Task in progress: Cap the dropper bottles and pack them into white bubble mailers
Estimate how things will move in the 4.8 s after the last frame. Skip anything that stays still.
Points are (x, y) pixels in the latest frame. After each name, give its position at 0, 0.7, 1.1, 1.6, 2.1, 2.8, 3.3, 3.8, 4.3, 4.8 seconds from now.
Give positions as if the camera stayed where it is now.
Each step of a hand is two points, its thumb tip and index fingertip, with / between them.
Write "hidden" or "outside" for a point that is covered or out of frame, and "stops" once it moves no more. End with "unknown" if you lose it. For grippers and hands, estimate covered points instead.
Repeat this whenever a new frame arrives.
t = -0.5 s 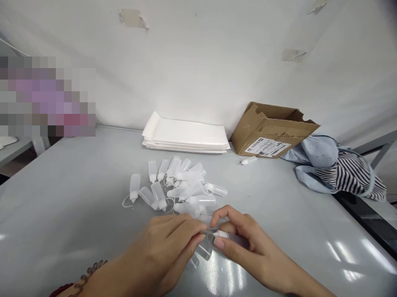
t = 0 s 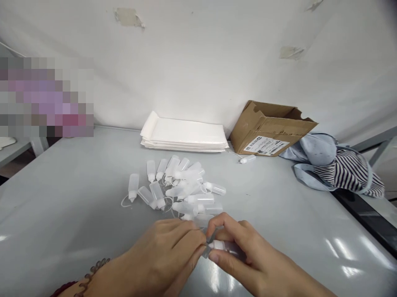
translucent dropper bottle: (226, 247) (173, 172) (171, 167) (171, 167) (171, 167) hidden hidden hidden hidden hidden
translucent dropper bottle: (247, 159) (247, 159) (250, 158) (250, 174) (250, 208) (235, 229) (230, 231) (228, 237) (228, 240) (229, 246)
right hand: (213, 255)/(207, 240) (250, 171)/(241, 160) (260, 174)/(242, 164) (249, 170)/(242, 170) (228, 194)/(231, 207) (215, 224)/(215, 225) (217, 232)/(214, 227) (216, 243)/(213, 240) (217, 243)/(214, 241) (218, 245)/(211, 245)

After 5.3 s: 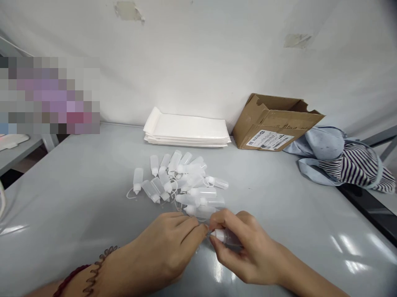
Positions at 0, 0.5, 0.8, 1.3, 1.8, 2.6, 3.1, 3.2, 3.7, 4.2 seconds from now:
translucent dropper bottle: (226, 237) (229, 232) (228, 236) (227, 238) (224, 234) (151, 196) (134, 201) stops
white bubble mailer: (187, 126) (187, 126) (187, 126) (187, 126) (187, 126) (187, 126) (187, 126) (187, 126) (185, 125) (204, 141)
left hand: (186, 233)/(202, 245) (200, 228)/(203, 237) (190, 233)/(206, 245) (187, 237)/(205, 251) (195, 234)/(201, 240) (166, 182)/(163, 188) (188, 214)/(184, 231) (188, 215)/(183, 234) (185, 211)/(182, 227) (168, 178)/(167, 167)
right hand: (217, 239)/(209, 234) (218, 236)/(218, 234) (218, 240)/(217, 240) (218, 243)/(218, 240) (216, 237)/(215, 228) (221, 203)/(219, 190) (216, 167)/(213, 159) (210, 155)/(208, 145) (191, 136)/(189, 127) (227, 151)/(211, 135)

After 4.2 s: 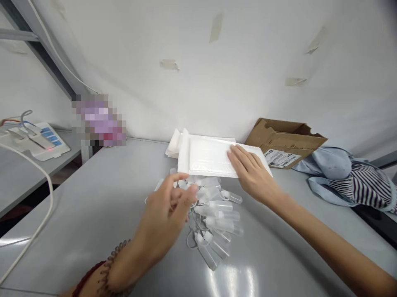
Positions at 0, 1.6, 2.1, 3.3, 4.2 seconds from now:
translucent dropper bottle: (159, 210) (159, 210) hidden (171, 210) (224, 225)
translucent dropper bottle: (158, 186) (159, 187) (196, 196) hidden hidden
white bubble mailer: (222, 158) (263, 215) (260, 225) (259, 224) (257, 221)
left hand: (197, 188)/(192, 179) (163, 186)/(152, 196) (196, 197)/(197, 193) (191, 201)/(194, 190) (217, 233)/(228, 223)
right hand: (241, 167)/(226, 153) (256, 219)/(246, 201) (249, 234)/(237, 208) (250, 232)/(242, 207) (244, 230)/(239, 205)

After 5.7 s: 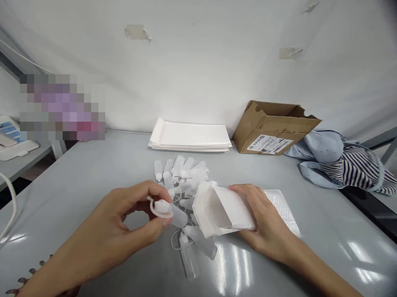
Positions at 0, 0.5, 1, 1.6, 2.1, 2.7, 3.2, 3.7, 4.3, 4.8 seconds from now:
translucent dropper bottle: (173, 214) (203, 222) hidden hidden hidden hidden hidden hidden hidden hidden
translucent dropper bottle: hidden hidden hidden hidden (217, 222) (202, 218) (211, 225) (221, 220) (206, 224) hidden
white bubble mailer: (246, 210) (245, 216) (242, 228) (247, 211) (253, 203) (246, 216) (246, 223) (244, 224) (246, 223) (244, 230)
left hand: (166, 211)/(167, 205) (196, 226)/(201, 218) (201, 240)/(203, 259) (190, 224)/(210, 216) (194, 239)/(206, 240) (195, 229)/(203, 214) (200, 233)/(210, 227) (184, 245)/(202, 239) (204, 236)/(206, 239) outside/(229, 258)
right hand: (237, 216)/(227, 192) (231, 226)/(222, 202) (231, 237)/(214, 214) (241, 216)/(233, 193) (242, 207)/(239, 185) (235, 221)/(225, 197) (234, 230)/(224, 201) (244, 229)/(235, 193) (234, 230)/(224, 202) (230, 243)/(216, 215)

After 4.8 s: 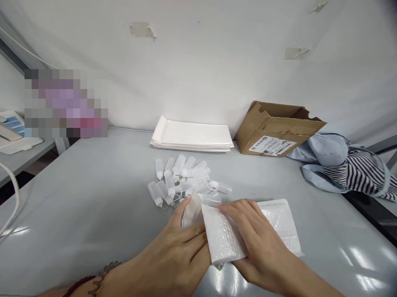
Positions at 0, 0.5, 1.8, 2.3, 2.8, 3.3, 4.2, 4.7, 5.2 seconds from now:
white bubble mailer: (244, 231) (242, 234) (271, 223) (281, 186) (273, 172) stops
white bubble mailer: (192, 133) (192, 133) (192, 133) (192, 133) (192, 133) (192, 133) (195, 134) (254, 190) (258, 184)
left hand: outside/(229, 259) (201, 214)/(197, 233) (188, 223)/(203, 213) (230, 176)/(224, 190) (247, 162)/(242, 158) (195, 142)/(196, 136) (197, 144)/(196, 142) (257, 223)/(241, 224) (206, 173)/(200, 147)
right hand: (229, 244)/(216, 215) (236, 245)/(224, 211) unknown

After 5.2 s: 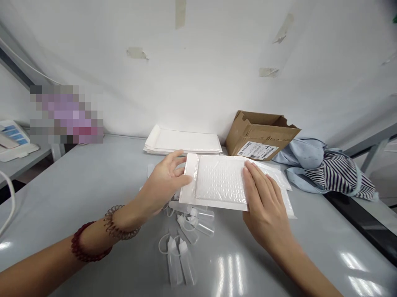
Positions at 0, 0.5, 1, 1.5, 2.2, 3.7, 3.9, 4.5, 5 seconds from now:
translucent dropper bottle: (174, 263) (174, 263) (174, 263) (182, 231) (193, 207) hidden hidden hidden hidden
translucent dropper bottle: (187, 263) (187, 263) (187, 263) (187, 263) (187, 263) (197, 205) (202, 203) hidden hidden
white bubble mailer: (234, 184) (234, 219) (242, 191) (238, 194) (233, 212) (236, 207) (239, 208) (231, 227) (243, 198)
left hand: (192, 176)/(188, 152) (203, 218)/(197, 221) (174, 243)/(183, 238) (175, 245)/(180, 248) (191, 213)/(197, 198) (183, 205)/(186, 202) (180, 204)/(191, 199) (192, 228)/(194, 252) (180, 200)/(192, 198)
right hand: (258, 196)/(244, 168) (218, 235)/(211, 192) (243, 201)/(234, 177) (239, 202)/(229, 179) (232, 215)/(214, 193) (237, 210)/(220, 187) (236, 212)/(218, 190) (223, 231)/(203, 207) (242, 206)/(230, 182)

